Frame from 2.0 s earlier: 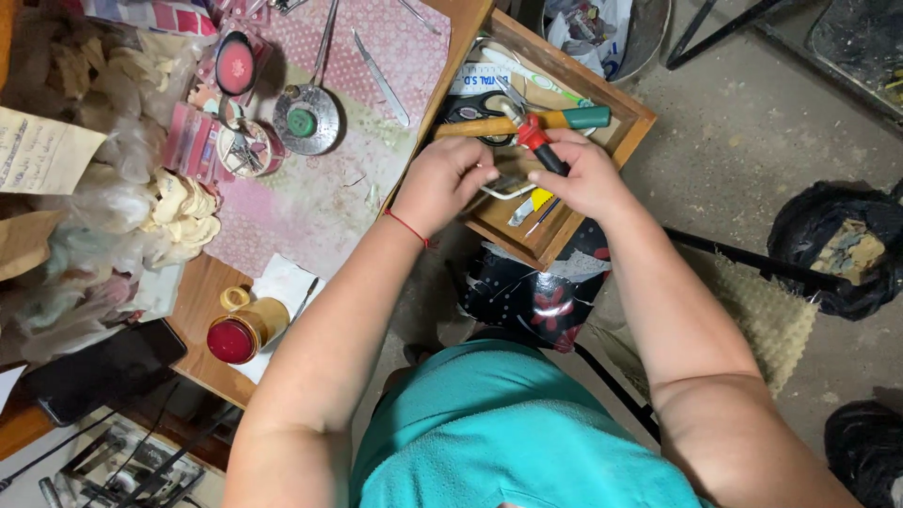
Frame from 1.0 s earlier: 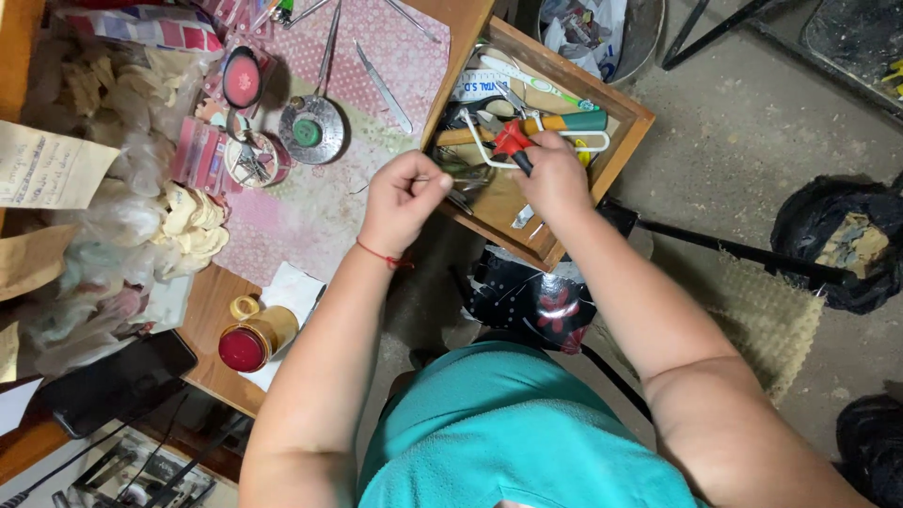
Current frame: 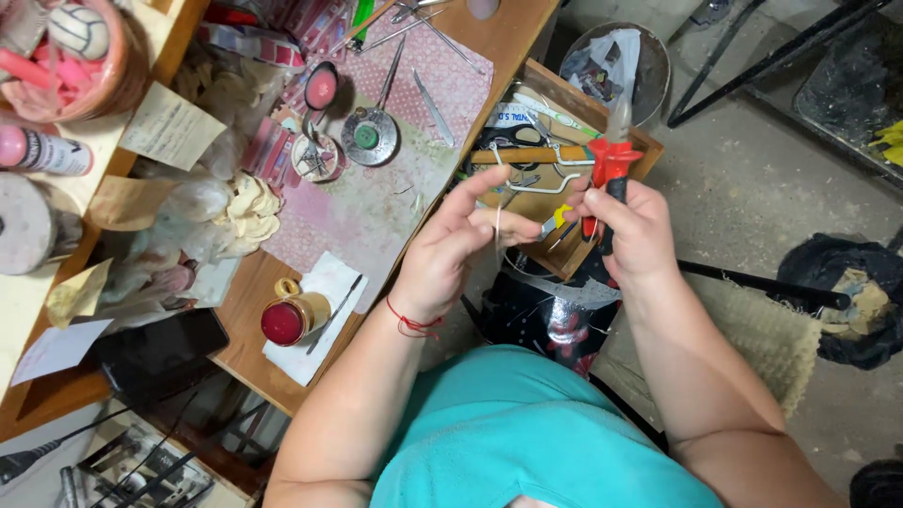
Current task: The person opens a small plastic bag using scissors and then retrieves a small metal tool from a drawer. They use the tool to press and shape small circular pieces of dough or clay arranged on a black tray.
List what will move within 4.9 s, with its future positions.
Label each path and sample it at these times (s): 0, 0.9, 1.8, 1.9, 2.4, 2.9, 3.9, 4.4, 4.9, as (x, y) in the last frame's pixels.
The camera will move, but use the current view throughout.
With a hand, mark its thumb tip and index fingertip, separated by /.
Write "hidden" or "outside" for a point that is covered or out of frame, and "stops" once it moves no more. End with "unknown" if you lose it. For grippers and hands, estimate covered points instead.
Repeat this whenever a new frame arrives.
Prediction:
red and black cutting pliers: (611, 159) (573, 211) (610, 205) (602, 205) (542, 259) (533, 270) (528, 269) (537, 278) (567, 264)
coil of thin wire: (505, 243) (521, 271) (526, 293) (523, 286) (500, 269) (499, 272) (492, 269) (448, 247) hidden
left hand: (490, 229)/(509, 175) (508, 229)/(510, 237) (488, 255)/(506, 240) (490, 254)/(510, 234) (497, 254)/(506, 218) (498, 265)/(515, 238) (496, 266)/(512, 242) (518, 256)/(524, 258) (540, 228)/(537, 233)
right hand: (586, 196)/(580, 195) (561, 227)/(549, 238) (570, 231)/(567, 231) (564, 228)/(561, 226) (565, 283)/(543, 271) (565, 295)/(539, 283) (562, 302)/(542, 293) (553, 301)/(536, 268) (577, 292)/(577, 263)

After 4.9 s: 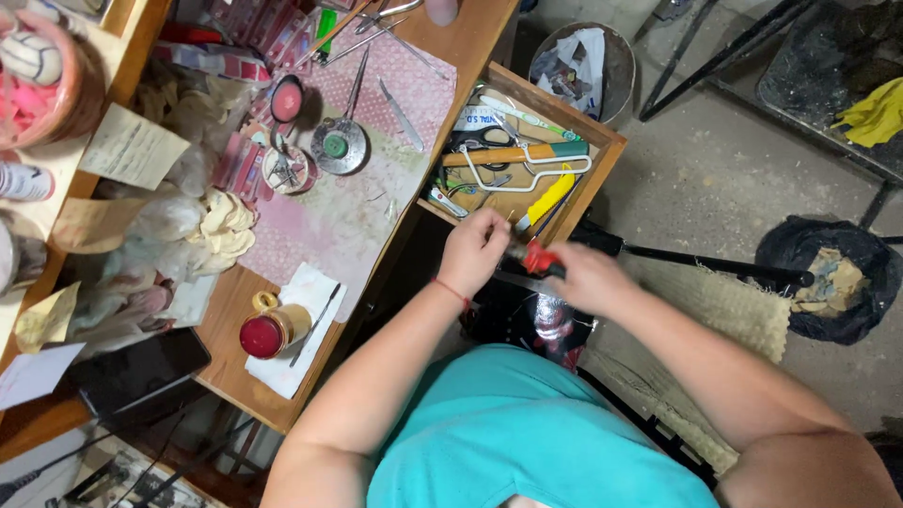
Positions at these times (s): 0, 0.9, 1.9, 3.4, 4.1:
red and black cutting pliers: (538, 260) (509, 199) hidden hidden hidden
silver metal pliers: (385, 17) (385, 17) (385, 17) (385, 296) outside
short piece of wire: hidden hidden hidden (281, 426) outside
left hand: (509, 226)/(508, 231) (499, 229)/(494, 237) (355, 369)/(362, 362) (277, 431)/(276, 424) outside
right hand: (551, 287)/(549, 258) (575, 205)/(599, 202) (422, 64)/(419, 54) (383, 316)/(370, 323) outside

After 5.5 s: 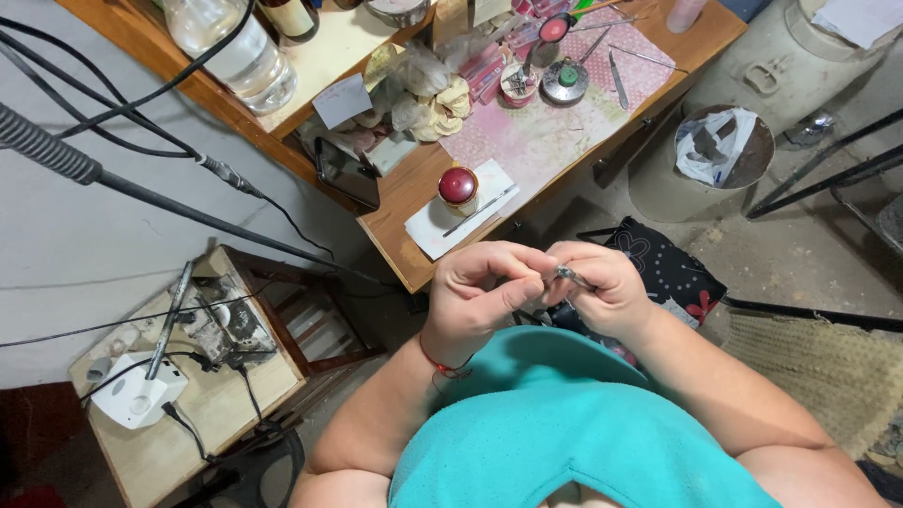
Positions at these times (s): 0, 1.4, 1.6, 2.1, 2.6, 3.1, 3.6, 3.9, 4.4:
silver metal pliers: (570, 275) (565, 271) (564, 268) (563, 271) (560, 276) (585, 225) (624, 78) hidden hidden
short piece of wire: (550, 275) (560, 264) (559, 260) (557, 261) (553, 263) (535, 244) (504, 234) (458, 268) outside
left hand: (546, 284)/(537, 284) (558, 277)/(553, 276) (557, 274)/(555, 272) (549, 276)/(548, 270) (542, 278)/(541, 276) (524, 257)/(526, 254) (504, 253)/(502, 251) (462, 287)/(457, 281) outside
right hand: (550, 275)/(551, 304) (555, 265)/(553, 279) (554, 266)/(550, 273) (555, 264)/(555, 286) (554, 270)/(551, 297) (567, 244)/(548, 222) (631, 101)/(639, 93) (625, 78)/(627, 65) outside

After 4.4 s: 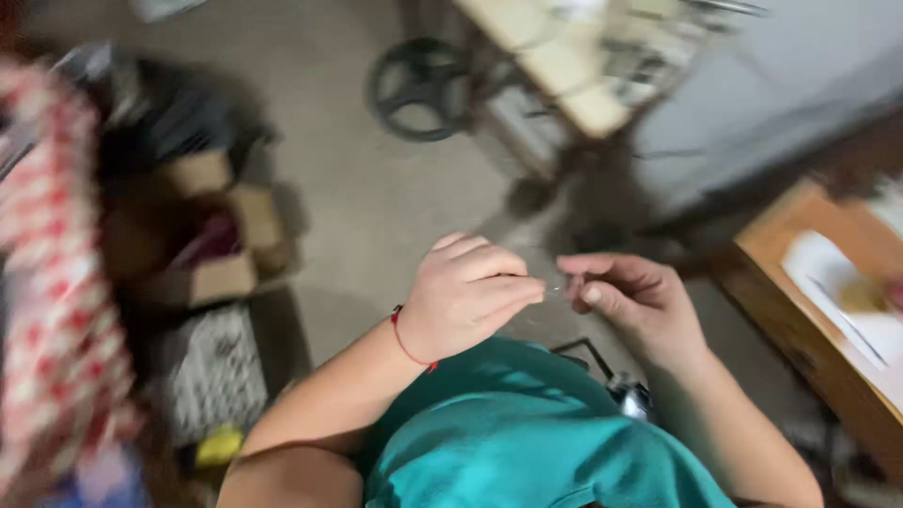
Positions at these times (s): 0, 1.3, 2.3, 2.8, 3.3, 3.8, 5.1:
short piece of wire: (555, 291) outside outside outside outside outside outside
left hand: (541, 287)/(537, 291) outside outside outside outside outside outside
right hand: (585, 289)/(567, 265) (19, 309)/(24, 307) outside/(6, 296) outside/(7, 295) outside outside outside

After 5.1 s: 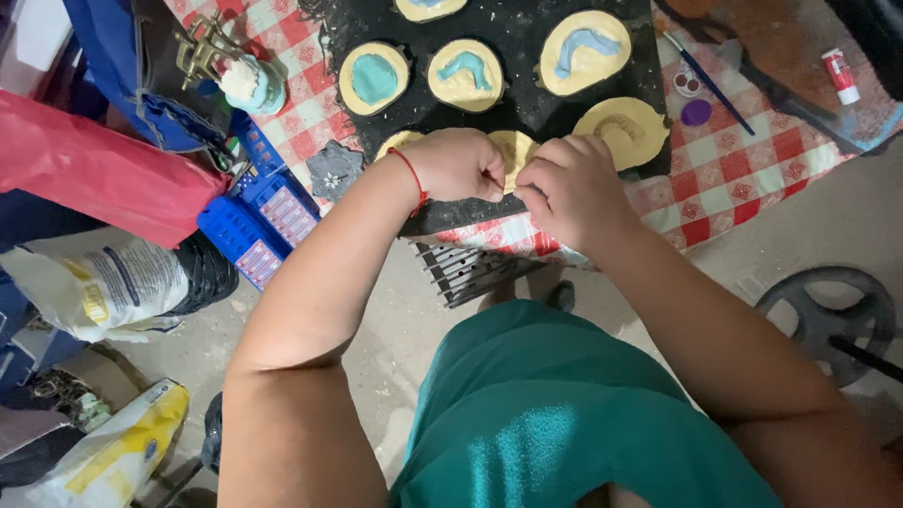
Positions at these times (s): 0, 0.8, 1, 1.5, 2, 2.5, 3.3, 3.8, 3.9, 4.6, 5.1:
short piece of wire: (509, 188) (510, 164) (510, 159) (511, 145) (506, 142) (495, 138) hidden hidden hidden hidden hidden
left hand: (501, 200)/(499, 191) (456, 134)/(456, 132) (443, 121)/(445, 125) (459, 115)/(458, 123) (461, 115)/(463, 123) (478, 144)/(471, 145) (455, 152)/(470, 135) (472, 160)/(487, 166) (471, 163)/(490, 165) (467, 162)/(490, 162) (482, 165)/(490, 159)
right hand: (525, 190)/(526, 183) (531, 134)/(535, 141) (529, 130)/(526, 144) (518, 145)/(525, 155) (513, 141)/(522, 151) (509, 142)/(512, 143) (507, 148)/(517, 153) (507, 147)/(519, 149) (508, 147)/(518, 151) (532, 154)/(531, 179) (524, 161)/(513, 166)

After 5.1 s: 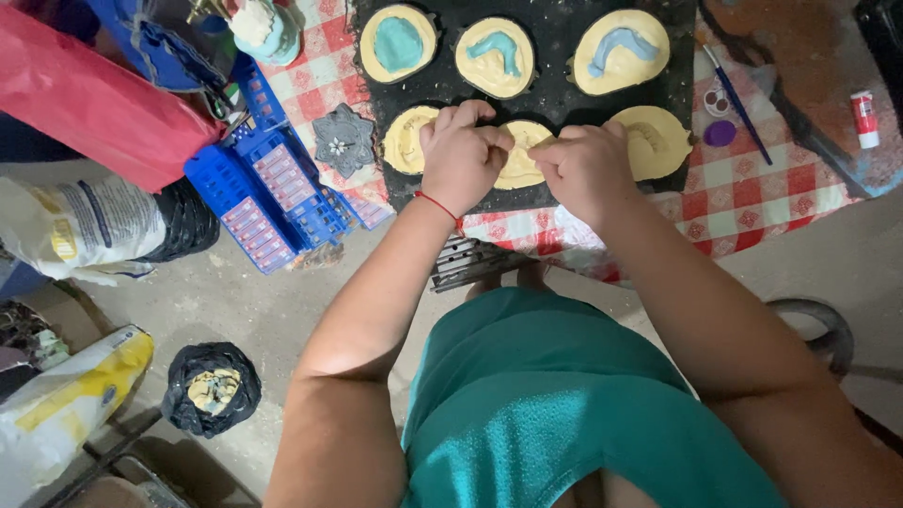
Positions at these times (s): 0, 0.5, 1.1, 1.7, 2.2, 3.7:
left hand: (501, 155)/(510, 150) (510, 151)/(506, 151) (515, 157)/(511, 152) (518, 214)/(509, 215) (513, 202)/(512, 199) outside
right hand: (544, 157)/(533, 161) (545, 157)/(539, 158) (556, 146)/(551, 145) (583, 190)/(575, 184) (591, 209)/(587, 203) outside

